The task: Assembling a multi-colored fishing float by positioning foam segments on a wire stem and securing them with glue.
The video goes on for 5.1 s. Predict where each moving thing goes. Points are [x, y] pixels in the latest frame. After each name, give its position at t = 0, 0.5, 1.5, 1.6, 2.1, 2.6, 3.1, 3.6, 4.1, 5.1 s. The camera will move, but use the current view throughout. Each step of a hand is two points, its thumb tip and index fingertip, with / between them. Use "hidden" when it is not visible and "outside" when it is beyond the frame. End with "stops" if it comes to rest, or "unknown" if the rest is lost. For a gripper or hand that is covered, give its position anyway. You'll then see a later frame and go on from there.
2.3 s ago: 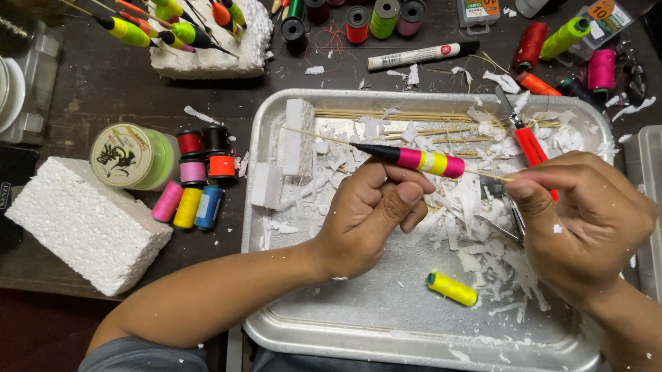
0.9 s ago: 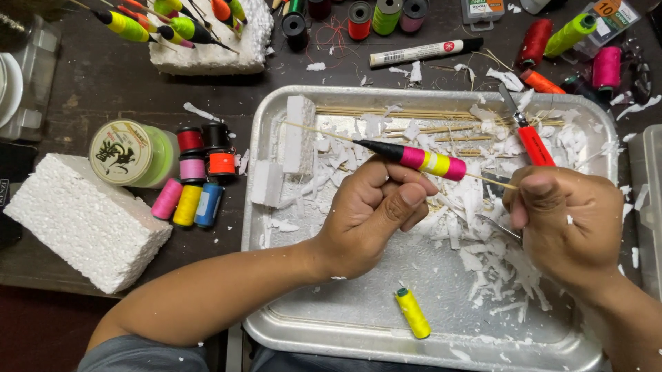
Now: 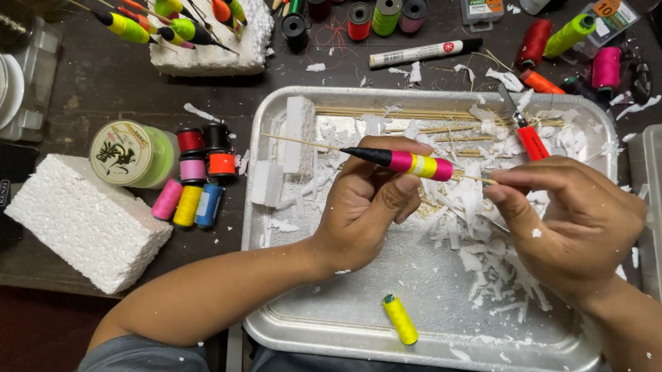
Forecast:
pink, yellow and black fishing float on a stick: [404, 162] [413, 161] [415, 163] [413, 164] [412, 173] [403, 163] [408, 181] [405, 176] [406, 180] [408, 175]
left hand: [414, 178]/[423, 156] [412, 190]/[425, 192] [414, 195]/[423, 192] [414, 195]/[423, 192] [420, 189]/[437, 165] [412, 179]/[424, 156] [424, 195]/[442, 174] [418, 189]/[440, 164] stops
right hand: [486, 182]/[501, 178] [513, 172]/[525, 175] [536, 175]/[518, 232] [531, 176]/[518, 231] [533, 174]/[531, 240] [490, 180]/[504, 179] [514, 181]/[507, 199] [502, 170]/[510, 180] [522, 181]/[510, 205] [528, 184]/[508, 217]

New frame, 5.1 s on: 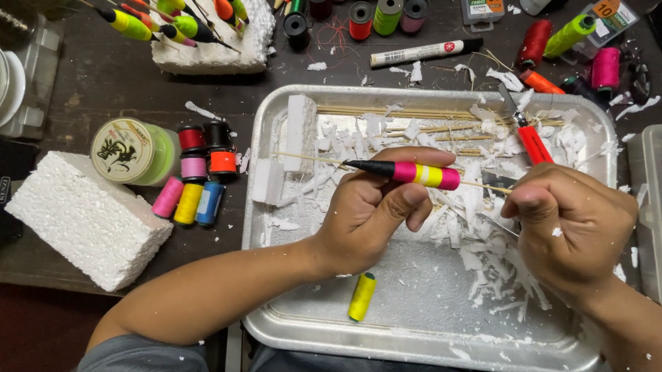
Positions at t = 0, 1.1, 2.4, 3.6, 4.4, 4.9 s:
pink, yellow and black fishing float on a stick: [410, 173] [419, 151] [421, 159] [408, 163] [424, 165] [414, 168]
left hand: [421, 188]/[446, 159] [421, 189]/[432, 186] [419, 189]/[440, 188] [419, 180]/[427, 156] [421, 188]/[446, 151] [419, 184]/[444, 155]
right hand: [529, 182]/[509, 215] [508, 168]/[520, 169] [540, 170]/[517, 204] [488, 186]/[503, 166] [533, 174]/[517, 194] [519, 181]/[497, 183]

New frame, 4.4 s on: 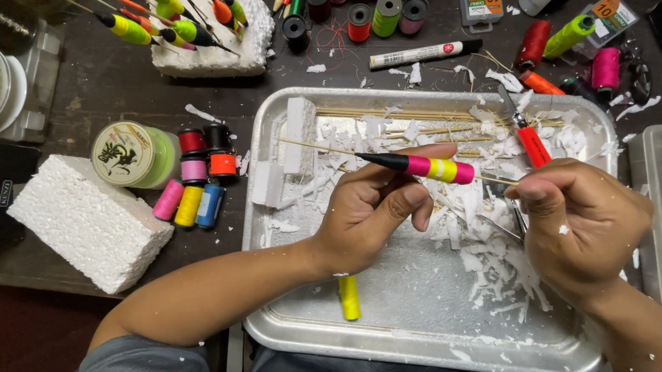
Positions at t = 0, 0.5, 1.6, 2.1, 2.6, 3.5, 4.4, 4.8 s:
pink, yellow and black fishing float on a stick: [423, 167] [413, 170] [412, 170] [407, 165] [410, 169] [412, 173] [419, 163] [411, 173]
right hand: [532, 176]/[517, 195] [519, 183]/[497, 185] [527, 185]/[510, 199] [497, 181]/[507, 180] [529, 186]/[510, 203] [543, 184]/[516, 210] [530, 181]/[515, 205] [535, 179]/[513, 231]

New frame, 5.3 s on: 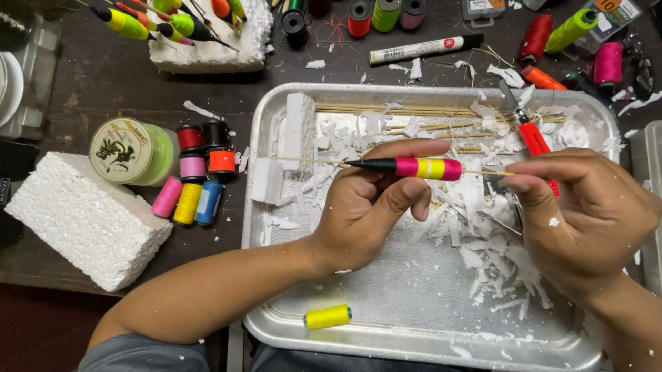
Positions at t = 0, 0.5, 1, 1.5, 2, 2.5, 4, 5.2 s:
pink, yellow and black fishing float on a stick: [412, 167] [416, 169] [409, 168] [409, 167] [403, 165] [400, 160] [418, 150] [398, 147]
left hand: [420, 183]/[443, 148] [423, 189]/[447, 150] [420, 183]/[442, 153] [421, 185]/[441, 155] [421, 184]/[441, 154] [415, 177]/[437, 149] [418, 186]/[438, 187] [408, 166]/[422, 140]
right hand: [510, 167]/[518, 174] [537, 175]/[516, 202] [498, 179]/[509, 180] [520, 190]/[495, 204] [518, 188]/[503, 195] [491, 184]/[511, 178] [530, 170]/[518, 195] [496, 187]/[502, 161]

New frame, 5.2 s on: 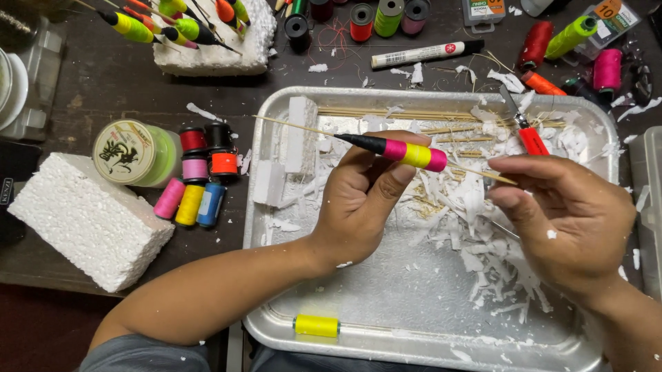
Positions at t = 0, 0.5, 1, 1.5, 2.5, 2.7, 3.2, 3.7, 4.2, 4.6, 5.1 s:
pink, yellow and black fishing float on a stick: [399, 151] [405, 171] [396, 161] [402, 172] [408, 151] [416, 140] [413, 152] [416, 157] [408, 177] [405, 168] [401, 166]
left hand: [409, 170]/[423, 145] [418, 186]/[446, 166] [412, 176]/[433, 158] [418, 186]/[445, 179] [413, 178]/[424, 159] [398, 175]/[417, 166] [407, 185]/[429, 185] [411, 191]/[434, 193] [418, 196]/[416, 196] [416, 189]/[420, 171] [414, 184]/[423, 161]
right hand: [496, 191]/[501, 166] [511, 179]/[513, 189] [484, 189]/[501, 177] [524, 179]/[509, 204] [497, 178]/[510, 182] [505, 175]/[520, 180] [525, 180]/[523, 189] [557, 176]/[527, 223] [541, 190]/[526, 233] [528, 191]/[514, 232] [485, 203]/[506, 185]

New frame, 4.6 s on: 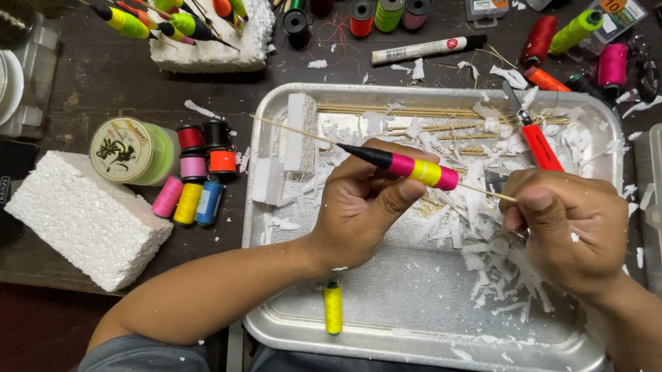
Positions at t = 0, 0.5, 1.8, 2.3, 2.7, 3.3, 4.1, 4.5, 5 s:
pink, yellow and black fishing float on a stick: [407, 166] [402, 163] [420, 164] [423, 175] [425, 163] [439, 136] [421, 146] [417, 150] [431, 134]
left hand: [417, 187]/[421, 169] [415, 182]/[424, 159] [411, 191]/[432, 192] [408, 193]/[432, 179] [408, 188]/[430, 163] [405, 179]/[420, 137] [430, 192]/[420, 187] [435, 188]/[420, 112] [432, 192]/[456, 202]
right hand: [532, 189]/[517, 232] [487, 201]/[509, 183] [546, 177]/[516, 218] [538, 172]/[525, 228] [534, 176]/[519, 213] [537, 168]/[521, 182] [512, 171]/[514, 178] [506, 172]/[514, 172] [518, 164]/[525, 166]

